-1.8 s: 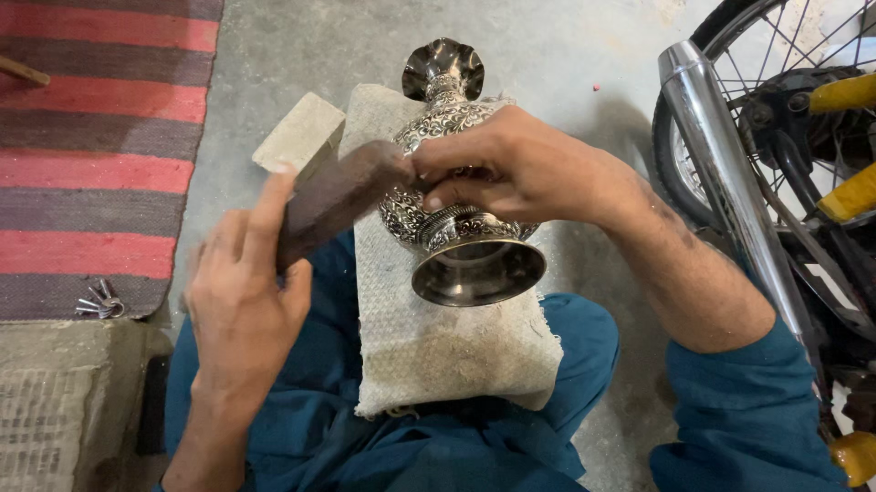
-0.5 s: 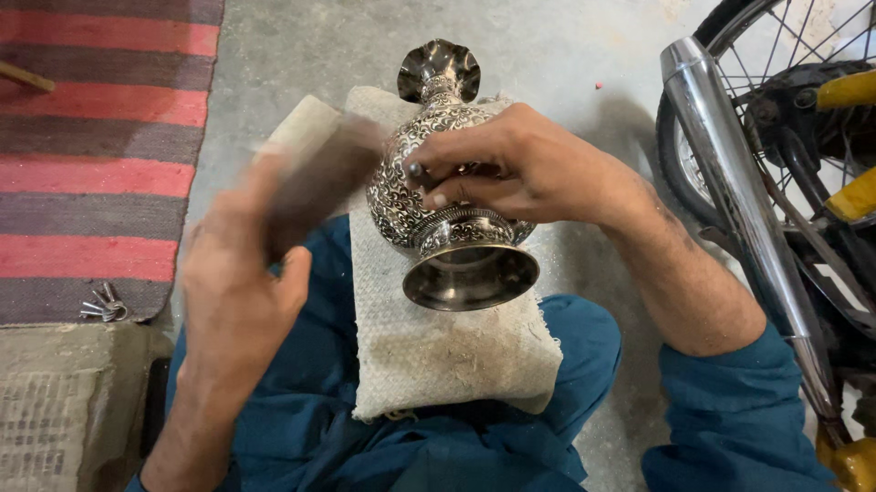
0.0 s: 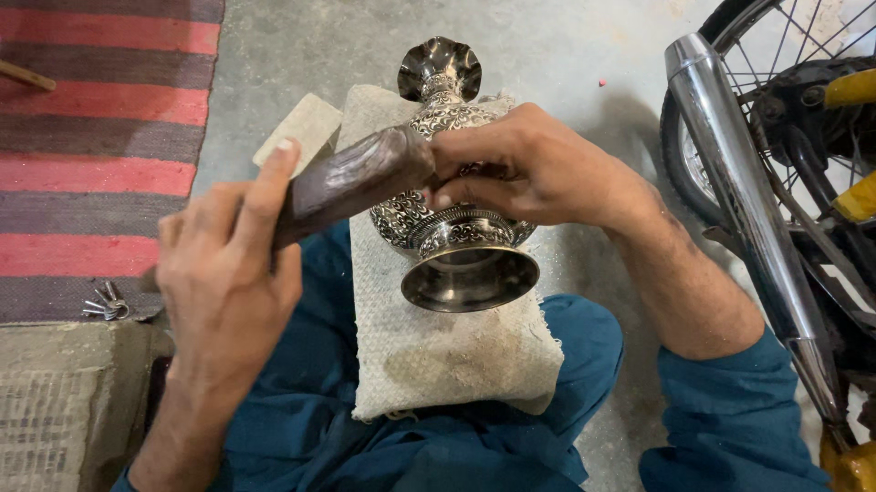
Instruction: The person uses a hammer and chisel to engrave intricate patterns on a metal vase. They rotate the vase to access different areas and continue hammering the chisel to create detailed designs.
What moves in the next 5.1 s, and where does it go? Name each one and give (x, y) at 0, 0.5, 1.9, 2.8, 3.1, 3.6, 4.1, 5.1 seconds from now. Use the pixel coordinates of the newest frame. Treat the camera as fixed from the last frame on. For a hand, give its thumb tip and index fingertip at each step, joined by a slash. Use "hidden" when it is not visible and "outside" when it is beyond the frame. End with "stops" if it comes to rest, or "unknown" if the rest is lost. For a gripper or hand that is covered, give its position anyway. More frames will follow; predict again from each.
dark wooden mallet stick: (312, 205) (295, 197) (300, 168) (319, 173) (291, 176) (331, 161) (337, 156) (310, 147)
small red-tipped metal chisel: (430, 184) (431, 175) (451, 172) (464, 172) (463, 178) (470, 174) (476, 174) (485, 173)
left hand: (281, 233)/(280, 147) (285, 221)/(271, 139) (297, 213)/(284, 103) (293, 213)/(313, 107) (276, 178)/(329, 101) (313, 191)/(318, 71) (308, 202)/(347, 87) (332, 141)/(400, 61)
right hand: (442, 202)/(421, 180) (446, 197)/(418, 162) (460, 197)/(441, 169) (468, 195)/(457, 173) (471, 194)/(460, 173) (475, 195)/(463, 168) (475, 195)/(470, 174) (495, 188)/(487, 167)

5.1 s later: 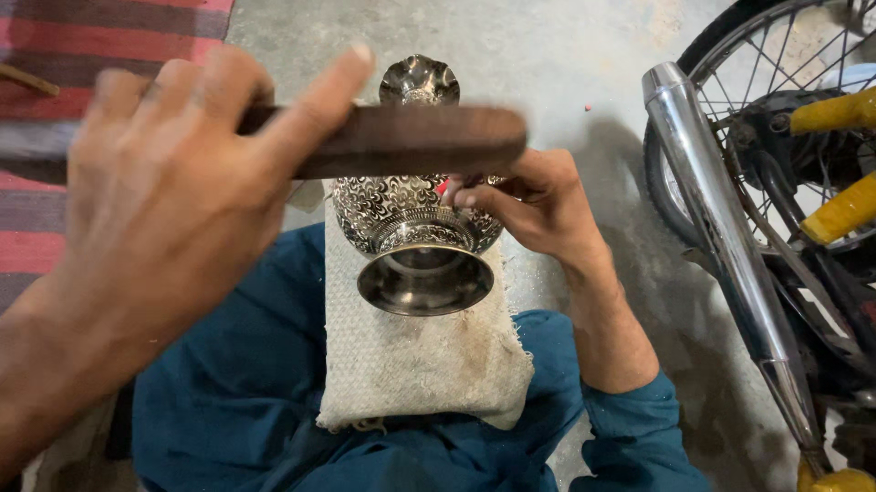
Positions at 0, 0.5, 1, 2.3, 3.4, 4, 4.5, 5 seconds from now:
engraved metal vase: (418, 198) (418, 198) (418, 198) (418, 198) (416, 175) (420, 189) (421, 188) (417, 198)
dark wooden mallet stick: (267, 144) (330, 135) (288, 143) (321, 135) hidden (274, 393) (274, 393) (306, 358)
small red-tipped metal chisel: (456, 183) (465, 181) (452, 193) (467, 192) hidden (490, 304) (536, 207) (392, 167)
left hand: (292, 140)/(355, 65) (291, 174)/(357, 62) (299, 143)/(376, 88) (338, 137)/(415, 75) (379, 283)/(365, 219) (375, 264)/(380, 252) (403, 200)/(348, 123) (314, 393)/(309, 340)
right hand: (466, 198)/(457, 177) (464, 201)/(454, 174) (469, 201)/(463, 190) (474, 207)/(471, 199) (441, 283)/(441, 273) (463, 277)/(476, 283) (531, 223)/(523, 202) (404, 211)/(388, 172)

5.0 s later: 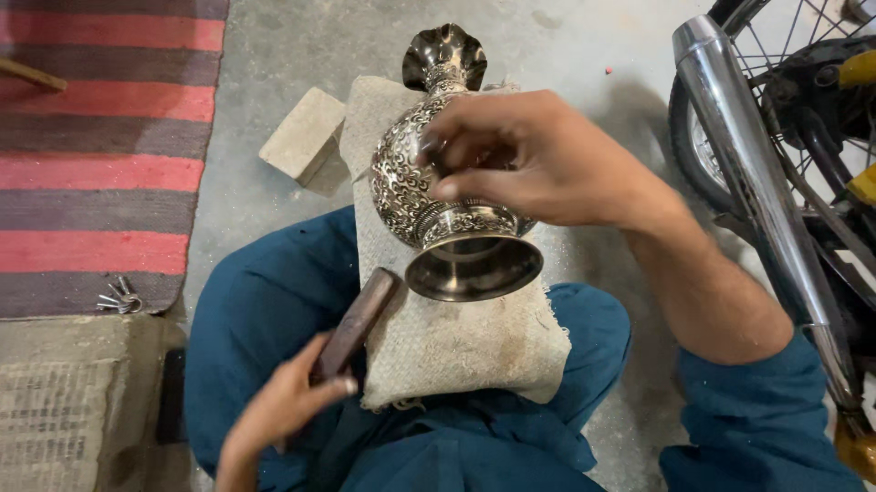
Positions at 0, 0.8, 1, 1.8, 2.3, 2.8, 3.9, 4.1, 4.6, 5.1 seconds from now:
dark wooden mallet stick: (342, 342) (294, 268) (285, 262) (296, 222) (295, 218) (271, 216) (253, 206) (288, 199) (268, 188) (312, 195)
small red-tipped metal chisel: (430, 148) (403, 172) (400, 173) (395, 173) (393, 170) (396, 168) (406, 168) (407, 162) (409, 161) (424, 168)
left hand: (351, 375)/(340, 323) (334, 305)/(300, 266) (322, 287)/(279, 246) (296, 264)/(255, 178) (287, 258)/(254, 174) (291, 250)/(251, 166) (279, 233)/(240, 149) (286, 241)/(253, 150) (283, 235)/(247, 142) (287, 229)/(257, 134)
right hand: (445, 192)/(425, 153) (423, 196)/(398, 170) (420, 196)/(391, 166) (410, 199)/(385, 171) (408, 201)/(398, 174) (418, 195)/(388, 167) (425, 189)/(396, 164) (428, 186)/(399, 161) (431, 189)/(404, 165) (437, 186)/(404, 155)

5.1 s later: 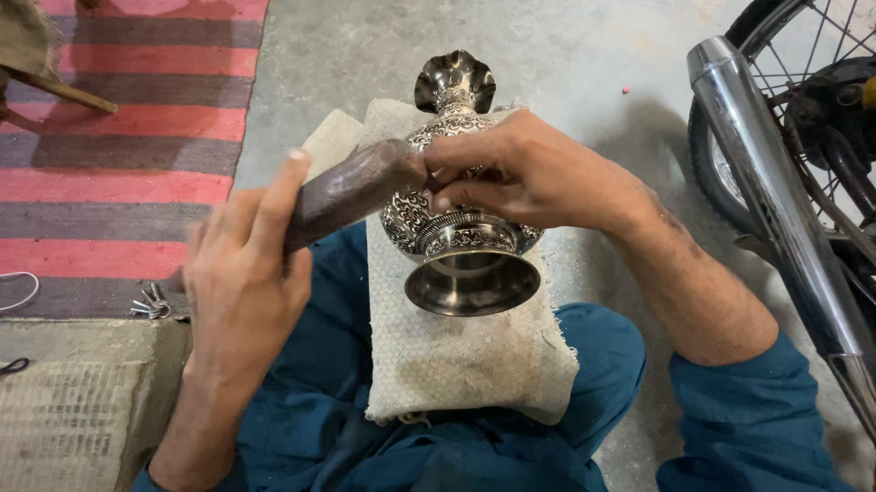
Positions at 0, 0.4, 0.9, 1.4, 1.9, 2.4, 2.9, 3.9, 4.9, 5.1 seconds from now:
dark wooden mallet stick: (312, 212) (297, 192) (313, 204) (305, 198) (284, 171) (317, 195) (307, 194) (324, 182) (313, 185) (311, 182)
small red-tipped metal chisel: (428, 186) (428, 177) (440, 186) (441, 179) (446, 177) (454, 185) (455, 184) (459, 178) (463, 192) (463, 191)
left hand: (298, 243)/(270, 154) (297, 237)/(266, 144) (296, 235)/(292, 153) (304, 226)/(281, 129) (304, 221)/(284, 127) (302, 223)/(301, 132) (293, 217)/(313, 128) (302, 211)/(313, 117) (301, 205)/(329, 102) (298, 195)/(335, 110)
right hand: (441, 204)/(409, 174) (445, 203)/(420, 175) (450, 203)/(431, 178) (457, 201)/(432, 169) (458, 197)/(437, 166) (458, 199)/(438, 169) (460, 202)/(447, 171) (468, 200)/(449, 170) (470, 205)/(456, 184) (466, 207)/(457, 182)

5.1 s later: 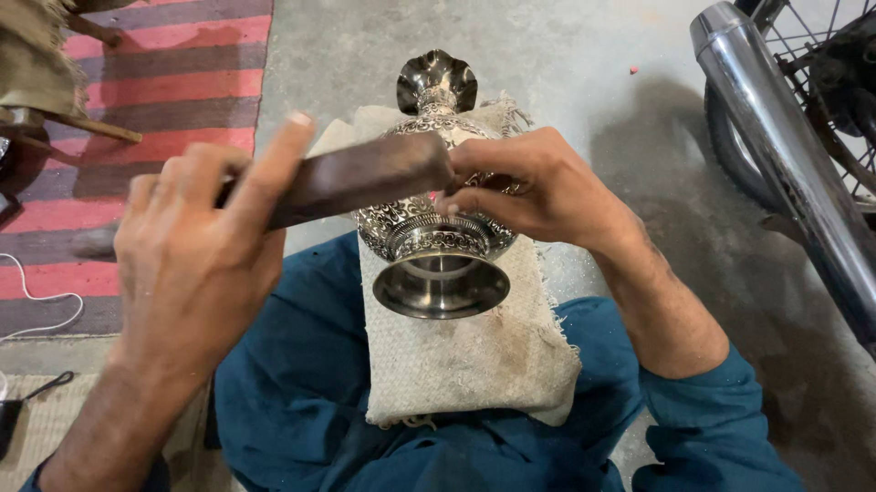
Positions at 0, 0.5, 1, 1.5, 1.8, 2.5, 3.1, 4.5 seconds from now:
engraved metal vase: (435, 200) (435, 200) (435, 200) (435, 200) (435, 200) (435, 200) (439, 181) (451, 195)
dark wooden mallet stick: (285, 194) (310, 185) (317, 175) (294, 188) (305, 182) (271, 239) hidden (339, 374)
small red-tipped metal chisel: (445, 191) (445, 185) (449, 186) (446, 203) (448, 200) (569, 171) hidden (597, 213)
left hand: (278, 208)/(296, 122) (274, 215)/(300, 122) (281, 210)/(294, 107) (273, 197)/(319, 121) (278, 199)/(322, 114) (270, 289)/(248, 227) (440, 301)/(436, 239) (363, 285)/(334, 216)
right hand: (449, 208)/(438, 183) (454, 208)/(442, 181) (455, 208)/(442, 189) (456, 213)/(453, 196) (456, 214)/(449, 194) (562, 175)/(565, 164) (467, 292)/(463, 290) (607, 218)/(593, 201)

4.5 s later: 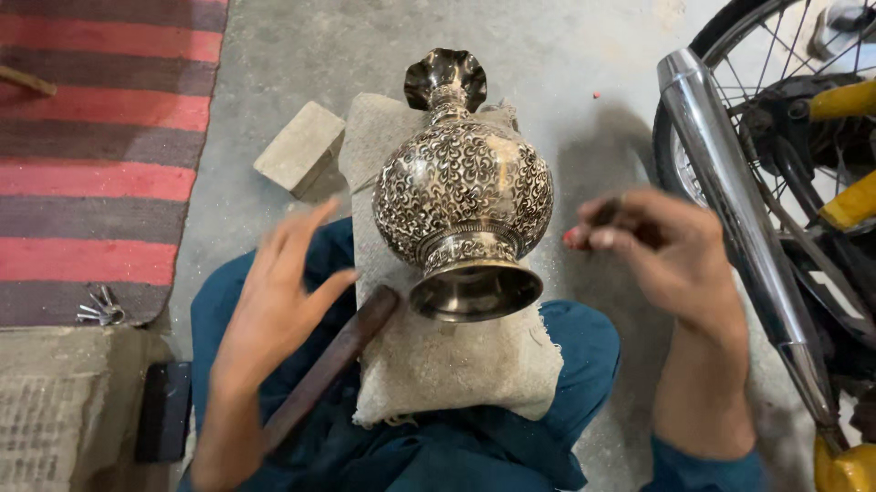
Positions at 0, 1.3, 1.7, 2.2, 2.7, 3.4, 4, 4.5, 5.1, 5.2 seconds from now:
dark wooden mallet stick: (326, 372) (287, 263) (288, 256) (311, 246) (301, 240) (295, 230) (309, 226) (288, 222) (311, 212) (288, 202)
small red-tipped metal chisel: (591, 223) (404, 188) (404, 189) (407, 188) (402, 187) (405, 179) (418, 181) (417, 182) (426, 185) (423, 178)
left hand: (351, 280)/(326, 206) (320, 294)/(278, 252) (315, 281)/(264, 208) (312, 278)/(272, 199) (305, 267)/(260, 191) (303, 265)/(253, 189) (295, 257)/(261, 170) (297, 247)/(247, 167) (291, 252)/(271, 163) (297, 249)/(263, 158)
right hand: (599, 228)/(590, 211) (429, 209)/(394, 181) (426, 211)/(395, 188) (428, 206)/(400, 190) (426, 208)/(397, 185) (425, 203)/(393, 180) (435, 204)/(402, 176) (436, 206)/(410, 182) (436, 209)/(420, 183) (439, 204)/(416, 170)

